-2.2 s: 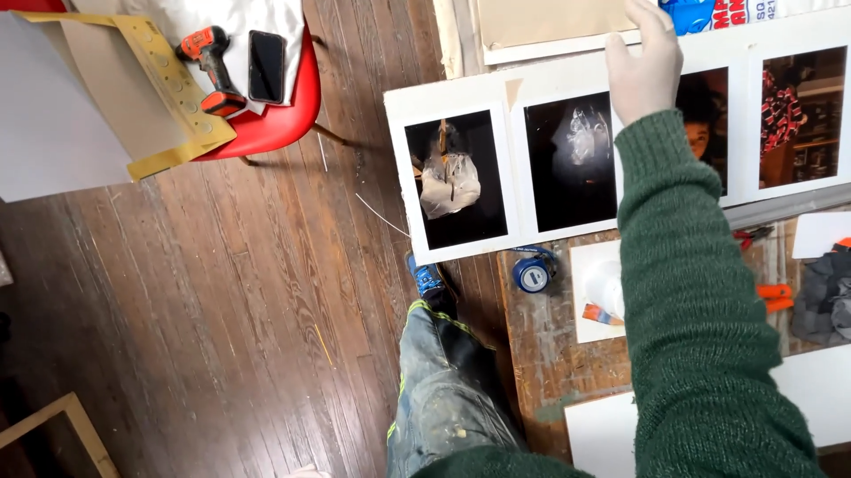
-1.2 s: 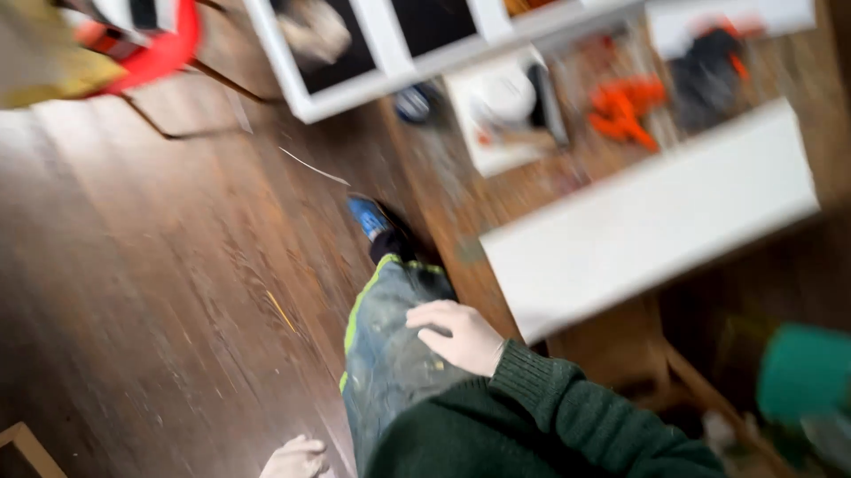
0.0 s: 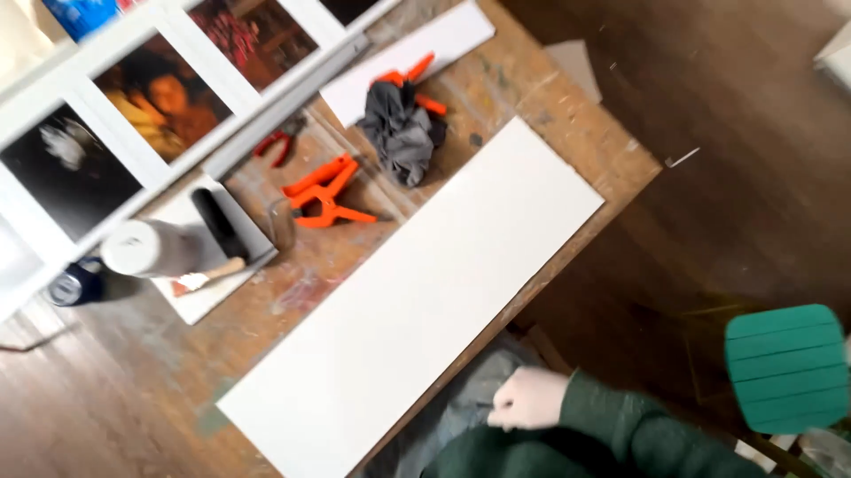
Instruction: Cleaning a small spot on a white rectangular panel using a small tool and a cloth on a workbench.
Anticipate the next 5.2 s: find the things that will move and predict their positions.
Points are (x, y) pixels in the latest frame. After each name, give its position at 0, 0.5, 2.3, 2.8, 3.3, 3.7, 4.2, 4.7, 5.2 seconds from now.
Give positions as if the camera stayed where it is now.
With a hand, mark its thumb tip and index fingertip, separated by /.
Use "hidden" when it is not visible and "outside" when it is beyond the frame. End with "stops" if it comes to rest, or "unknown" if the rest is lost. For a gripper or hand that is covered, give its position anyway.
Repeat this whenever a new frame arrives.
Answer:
yellow and black utility knife: outside (441, 384) hidden hidden (498, 245) (567, 183) (570, 41) (555, 44) (555, 44)
beige sandpaper sheet: (574, 69) (574, 69) (618, 58) (574, 65) (591, 91) (611, 114) (630, 164) (625, 184) (556, 206)
beige sandpaper sheet with notched corner: hidden hidden (615, 111) (541, 103) (529, 107) stops
right hand: (493, 416)/(515, 426) (535, 319)/(556, 333) (574, 121)/(581, 106) (574, 94)/(576, 88) (611, 104)/(610, 101) (644, 114)/(640, 109) (652, 154)/(645, 147) (639, 152)/(629, 150) (592, 132)/(584, 128)

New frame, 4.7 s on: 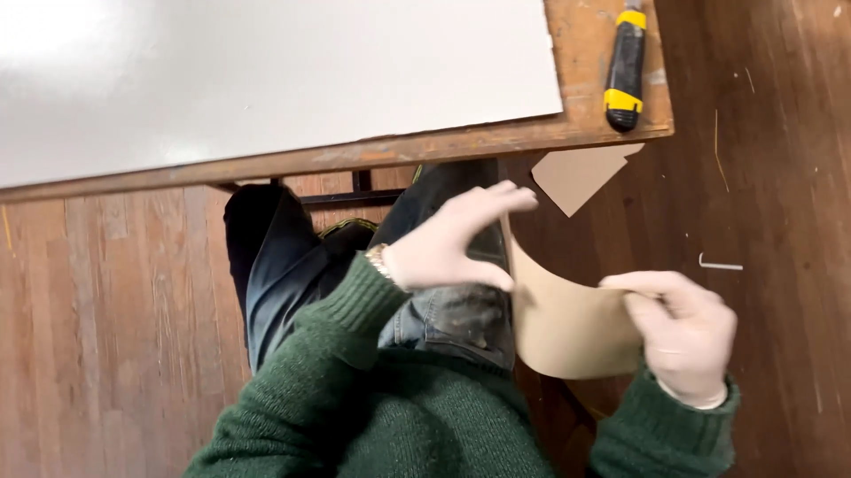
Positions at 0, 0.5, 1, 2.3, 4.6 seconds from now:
beige sandpaper sheet: (572, 325) (478, 289) (411, 291) (395, 305) outside
left hand: (512, 299)/(536, 207) (357, 251)/(367, 250) (273, 227)/(285, 217) (337, 272)/(343, 268) (363, 231)/(376, 231)
right hand: (625, 294)/(612, 281) (567, 216)/(561, 203) (438, 191)/(437, 177) (346, 272)/(343, 258) (594, 145)/(578, 126)

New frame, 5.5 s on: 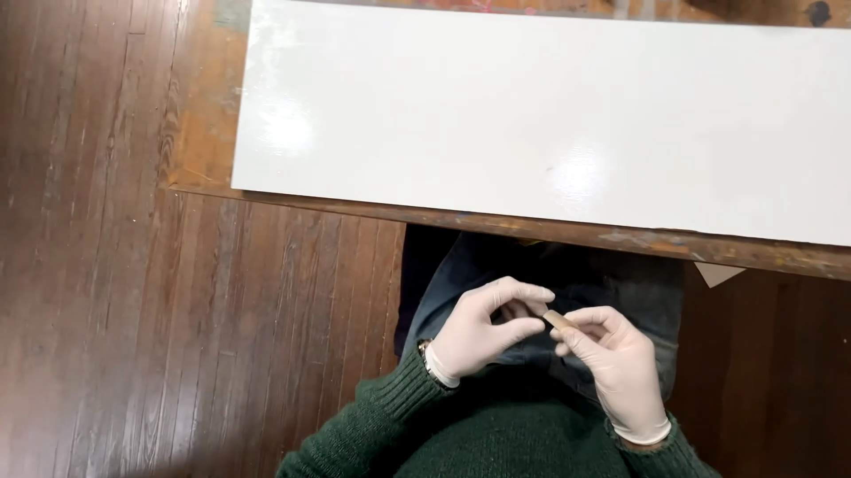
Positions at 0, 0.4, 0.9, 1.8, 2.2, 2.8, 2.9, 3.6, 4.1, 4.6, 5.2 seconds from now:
small folded piece of sandpaper: (558, 321) (506, 321) (527, 339) (533, 325) (528, 320) (541, 316) (543, 316) (529, 315) (527, 318) (535, 315) (542, 319)
left hand: (539, 323)/(548, 297) (498, 321)/(502, 312) (520, 351)/(536, 325) (531, 328)/(534, 315) (529, 326)/(534, 313) (539, 327)/(546, 318) (541, 325)/(550, 317) (531, 322)/(536, 312) (531, 325)/(528, 317) (529, 312)/(544, 311) (553, 330)/(543, 323)
right hand: (569, 330)/(565, 319) (523, 326)/(514, 316) (543, 334)/(531, 329) (543, 335)/(539, 330) (541, 337)/(541, 333) (548, 330)/(560, 333) (552, 329)/(561, 329) (548, 329)/(547, 329) (547, 329)/(546, 326) (544, 329)/(547, 324) (554, 329)/(558, 323)

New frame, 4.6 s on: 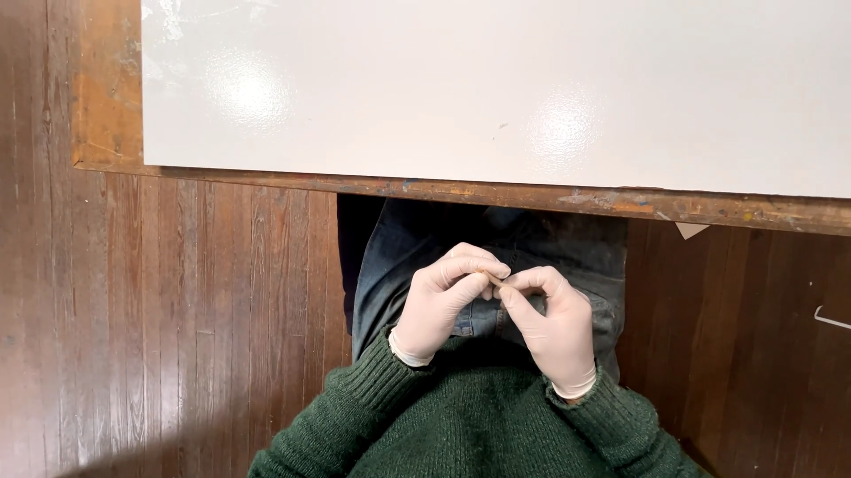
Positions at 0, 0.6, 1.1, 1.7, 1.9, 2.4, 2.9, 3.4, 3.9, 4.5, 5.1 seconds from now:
small folded piece of sandpaper: (495, 280) (500, 285) (506, 272) (504, 276) (509, 278) (515, 274) (510, 282) (510, 289) (508, 287) (513, 286) (509, 277)
left hand: (487, 277)/(503, 275) (509, 296)/(498, 289) (518, 280)/(526, 270) (518, 286)/(521, 273) (514, 279)/(532, 267) (499, 279)/(506, 261) (503, 286)/(505, 277) (504, 298)/(501, 280) (506, 296)/(505, 277) (506, 292)/(500, 271) (489, 284)/(494, 271)
right hand: (506, 294)/(509, 288) (514, 293)/(517, 287) (528, 284)/(539, 274) (520, 290)/(528, 279) (519, 289)/(530, 280) (523, 288)/(534, 279) (512, 287)/(516, 274) (517, 292)/(512, 279) (511, 290)/(511, 278) (519, 295)/(535, 280) (524, 294)/(533, 281)

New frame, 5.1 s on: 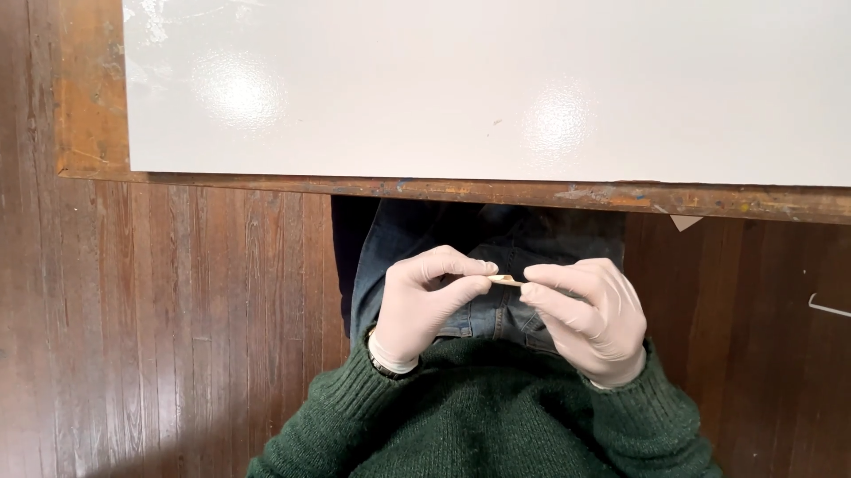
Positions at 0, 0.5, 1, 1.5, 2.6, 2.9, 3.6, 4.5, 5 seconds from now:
small folded piece of sandpaper: (505, 280) (511, 297) (507, 288) (509, 299) (504, 311) (500, 303) (489, 285) (534, 154) (533, 153)
left hand: (485, 287)/(490, 273) (492, 298)/(499, 283) (487, 292)/(492, 281) (494, 304)/(499, 287) (491, 315)/(500, 301) (500, 316)/(492, 294) (496, 301)/(478, 270) (443, 280)/(438, 255) (443, 279)/(438, 255)
right hand: (521, 296)/(529, 283) (525, 293)/(526, 282) (528, 288)/(531, 274) (507, 303)/(525, 294) (508, 316)/(513, 300) (503, 314)/(509, 297) (504, 289)/(504, 276) (549, 159)/(553, 147) (546, 157)/(552, 145)

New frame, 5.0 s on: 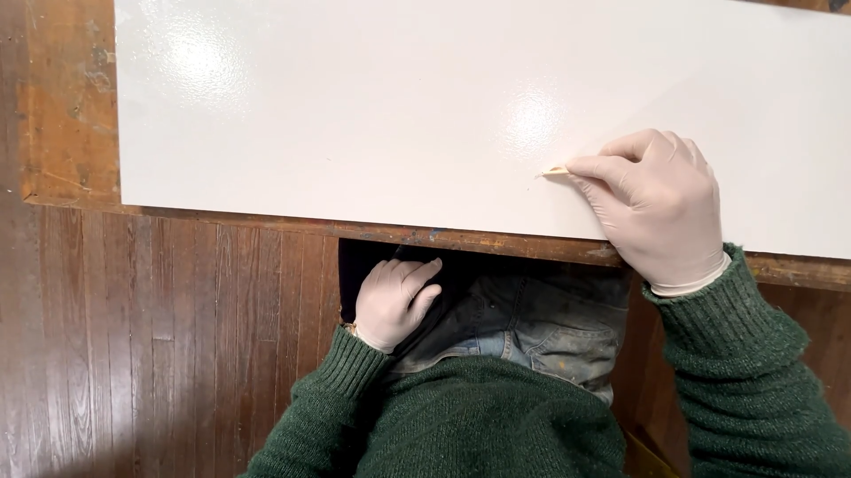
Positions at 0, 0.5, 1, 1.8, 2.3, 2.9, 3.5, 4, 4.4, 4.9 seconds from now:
small folded piece of sandpaper: (556, 173) (554, 172) (555, 172) (549, 174) (547, 175) (551, 176) (549, 173) (544, 182) (585, 169) (596, 165)
right hand: (570, 178)/(579, 166) (571, 178)/(578, 168) (573, 178)/(582, 170) (567, 181)/(572, 172) (561, 181)/(567, 172) (566, 185)/(574, 171) (564, 181)/(570, 171) (562, 189)/(568, 178) (596, 180)/(598, 154) (596, 179)/(604, 144)

